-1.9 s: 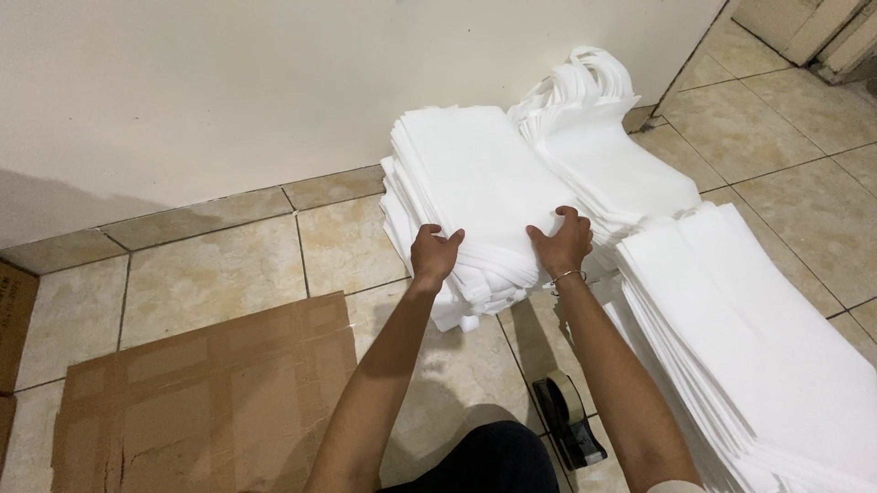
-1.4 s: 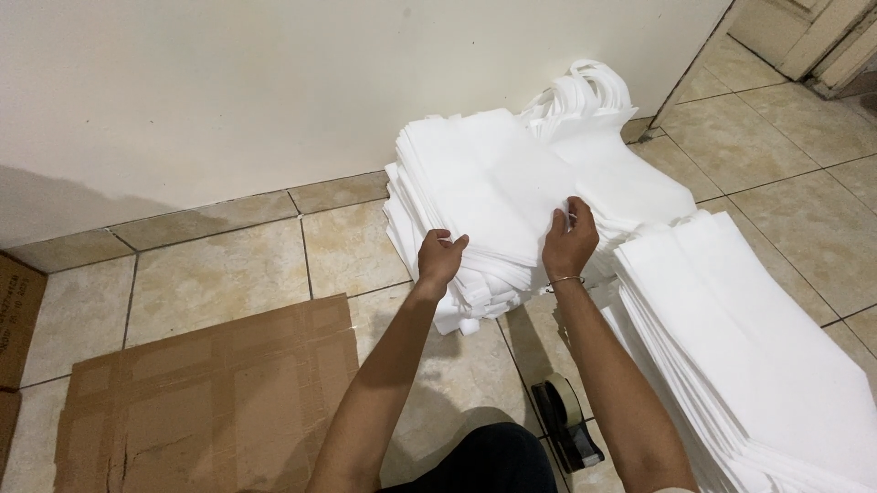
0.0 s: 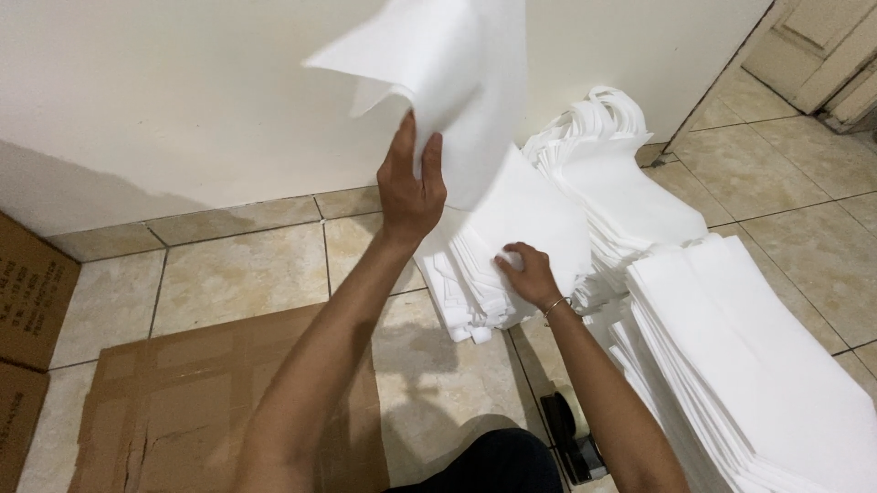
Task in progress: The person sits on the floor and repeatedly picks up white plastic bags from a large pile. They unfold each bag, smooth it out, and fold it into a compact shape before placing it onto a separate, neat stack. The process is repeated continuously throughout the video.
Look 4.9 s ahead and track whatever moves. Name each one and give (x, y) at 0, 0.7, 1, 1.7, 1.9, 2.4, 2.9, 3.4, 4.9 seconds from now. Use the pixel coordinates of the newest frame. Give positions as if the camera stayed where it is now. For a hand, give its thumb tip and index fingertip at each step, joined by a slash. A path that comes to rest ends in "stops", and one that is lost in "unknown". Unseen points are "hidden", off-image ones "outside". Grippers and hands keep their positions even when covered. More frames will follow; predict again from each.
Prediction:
white bag with handles: (459, 89) (330, 309) (341, 341) (337, 346) (339, 343) (340, 340) (325, 336) stops
left hand: (427, 142)/(415, 111) (281, 331)/(248, 298) (278, 365)/(285, 376) (343, 435)/(323, 389) (327, 422)/(304, 387) (327, 408)/(305, 389) (293, 372)/(282, 346) (299, 349)/(293, 336) (291, 398)/(282, 385)
right hand: (496, 257)/(504, 249) (391, 338)/(384, 316) (383, 370)/(393, 352) (364, 442)/(347, 395) (376, 439)/(350, 408) (350, 426)/(364, 386) (333, 388)/(346, 375) (359, 335)/(363, 317) (362, 388)/(373, 358)

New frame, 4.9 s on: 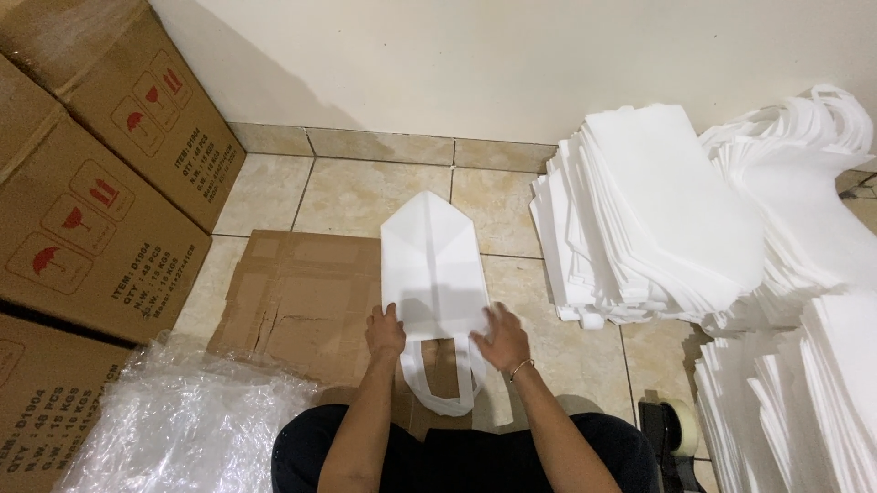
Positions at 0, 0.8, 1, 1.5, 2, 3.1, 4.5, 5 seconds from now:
white bag with handles: (669, 200) (669, 200) (669, 200) (671, 185) (683, 184) (532, 240) (439, 200) (439, 264)
left hand: (399, 321)/(393, 307) (468, 301)/(453, 279) (545, 257)/(535, 243) (659, 226)/(633, 208) (648, 212)/(605, 197) (413, 205)/(416, 186) (440, 210)/(438, 182) (390, 253)/(376, 228)
right hand: (471, 334)/(484, 310) (503, 311)/(508, 288) (601, 265)/(607, 240) (727, 241)/(754, 242) (753, 221)/(768, 211) (626, 211)/(628, 209) (482, 213)/(477, 197) (521, 240)/(488, 241)

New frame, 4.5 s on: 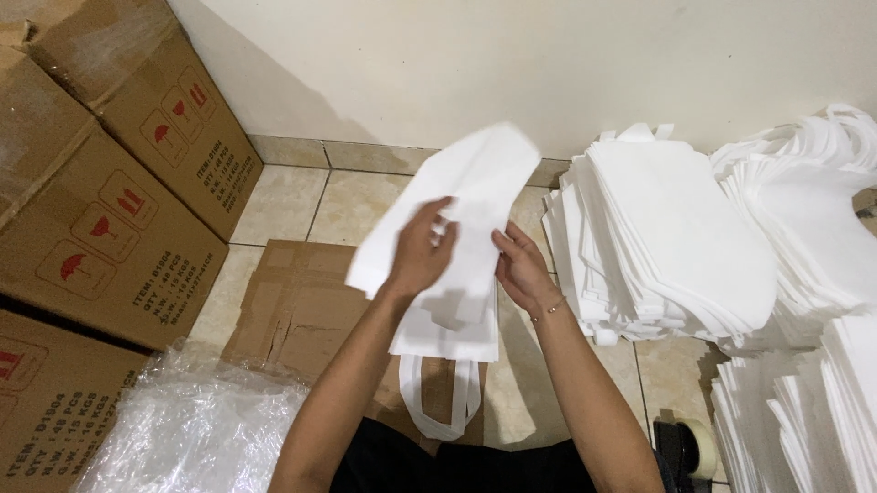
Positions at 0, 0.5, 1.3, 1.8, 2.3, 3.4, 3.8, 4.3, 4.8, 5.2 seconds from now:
white bag with handles: (452, 216) (450, 280) (443, 292) (451, 289) (443, 291) (447, 286) (451, 281) (447, 288) (448, 288) (473, 287)
left hand: (453, 227)/(451, 199) (402, 268)/(388, 243) (403, 288)/(399, 268) (417, 308)/(394, 284) (411, 313)/(396, 293) (412, 313)/(390, 306) (405, 307)/(393, 300) (403, 315)/(391, 302) (408, 321)/(394, 303) (514, 279)/(501, 265)
right hand: (494, 229)/(489, 214) (533, 257)/(499, 257) (451, 375)/(452, 389) (489, 341)/(504, 351) (463, 373)/(483, 393) (483, 335)/(492, 326) (486, 332)/(489, 328) (483, 360)/(494, 340) (480, 356)/(485, 344) (600, 257)/(604, 234)

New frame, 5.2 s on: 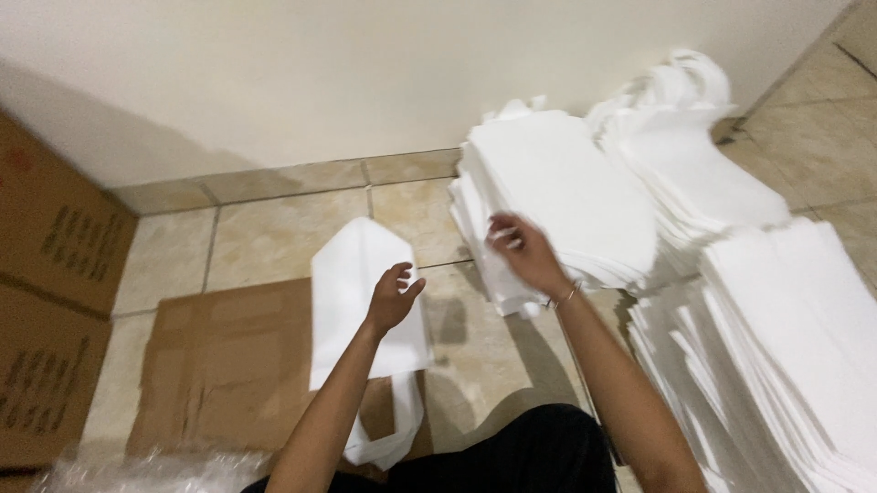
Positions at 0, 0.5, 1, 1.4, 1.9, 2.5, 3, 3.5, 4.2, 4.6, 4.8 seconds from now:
white bag with handles: (562, 192) (551, 185) (547, 192) (550, 169) (463, 124) (349, 294) (336, 251) (318, 253) (358, 308) (354, 304) (351, 305)
left hand: (422, 279)/(408, 268) (522, 215)/(496, 205) (519, 211)/(494, 203) (492, 171)/(490, 156) (375, 169)/(361, 163) (343, 223)/(346, 206) (280, 269)/(279, 262) (287, 268)/(261, 243) (320, 336)/(307, 314) (317, 345)/(313, 324) (333, 326)/(322, 312)
right hand: (493, 241)/(492, 217) (602, 204)/(630, 197) (614, 202)/(627, 189) (601, 200)/(605, 182) (526, 172)/(524, 164) (356, 285)/(365, 227) (401, 243)/(400, 225) (410, 299)/(389, 298) (399, 372)/(422, 393) (403, 369)/(413, 349) (407, 348)/(416, 331)

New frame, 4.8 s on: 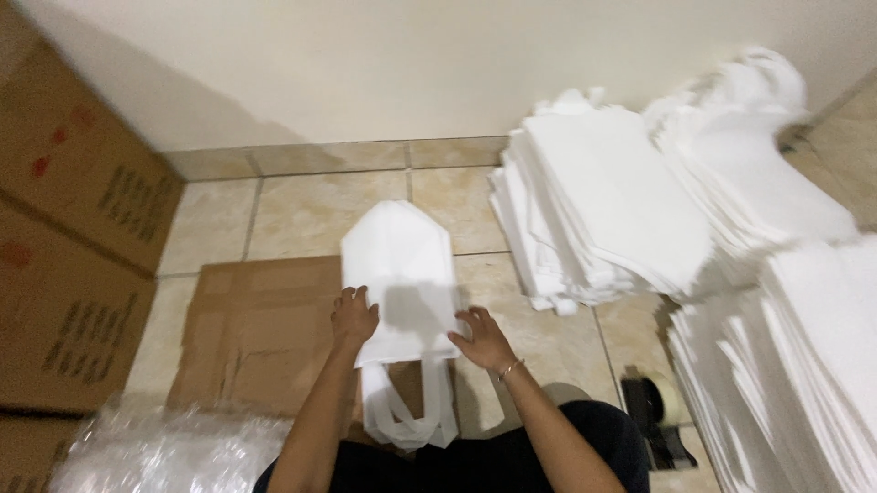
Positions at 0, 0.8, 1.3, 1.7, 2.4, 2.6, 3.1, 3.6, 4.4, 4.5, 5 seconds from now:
white bag with handles: (400, 285) (448, 294) (448, 294) (448, 294) (448, 294) (448, 294) (448, 294) (448, 294) hidden hidden hidden
white bag with handles: (614, 192) (616, 183) (615, 185) (634, 175) (679, 133) (617, 148) (458, 172) (383, 160) (400, 266) (397, 271) (399, 286)
left hand: (375, 304)/(364, 290) (585, 217)/(557, 208) (577, 205)/(553, 194) (583, 183)/(576, 167) (548, 168)/(549, 149) (475, 148)/(487, 139) (438, 99)/(445, 98) (306, 218)/(275, 213) (363, 310)/(347, 287) (364, 315)/(346, 292) (354, 338)/(344, 310)
right hand: (449, 332)/(457, 317) (666, 220)/(694, 212) (671, 224)/(688, 213) (696, 197)/(700, 194) (783, 142)/(752, 136) (790, 134)/(771, 117) (505, 234)/(523, 149) (464, 206)/(462, 194) (499, 284)/(457, 300) (467, 294)/(439, 315) (431, 372)/(444, 376)

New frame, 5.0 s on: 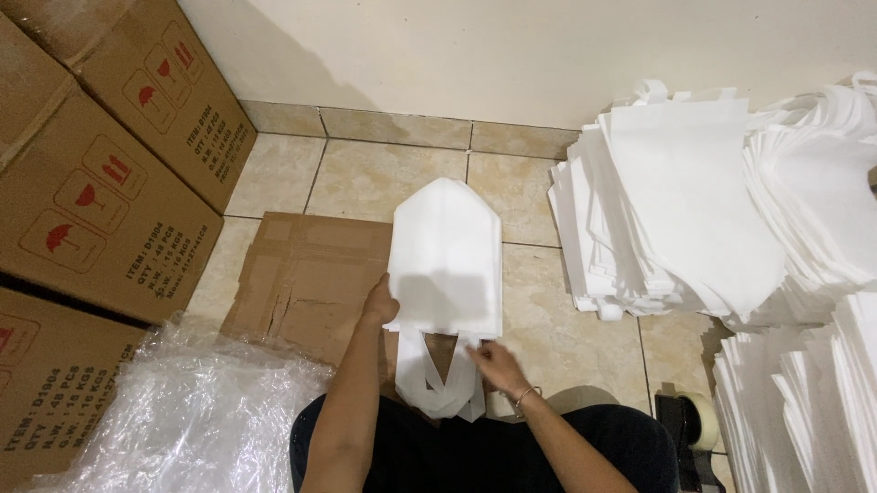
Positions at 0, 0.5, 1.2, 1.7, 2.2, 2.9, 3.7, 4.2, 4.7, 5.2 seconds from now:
white bag with handles: (445, 260) (443, 260) (470, 256) (470, 256) (470, 256) (470, 256) (470, 256) hidden hidden hidden
white bag with handles: (689, 199) (689, 199) (689, 199) (679, 188) (669, 188) (756, 156) (526, 114) (443, 243) (445, 260) (446, 263)
left hand: (391, 303)/(385, 276) (408, 290)/(390, 268) (471, 255)/(458, 236) (635, 223)/(612, 218) (625, 233)/(603, 218) (714, 165)/(734, 153) (455, 113)/(378, 93) (411, 284)/(402, 278) (402, 291)/(395, 271) (403, 302)/(385, 292)
right hand: (463, 348)/(473, 355) (468, 299)/(492, 287) (536, 263)/(537, 245) (720, 240)/(757, 239) (732, 246)/(776, 236) (764, 233)/(791, 219) (618, 192)/(609, 185) (500, 279)/(483, 290) (457, 356)/(459, 343) (482, 344)/(493, 334)

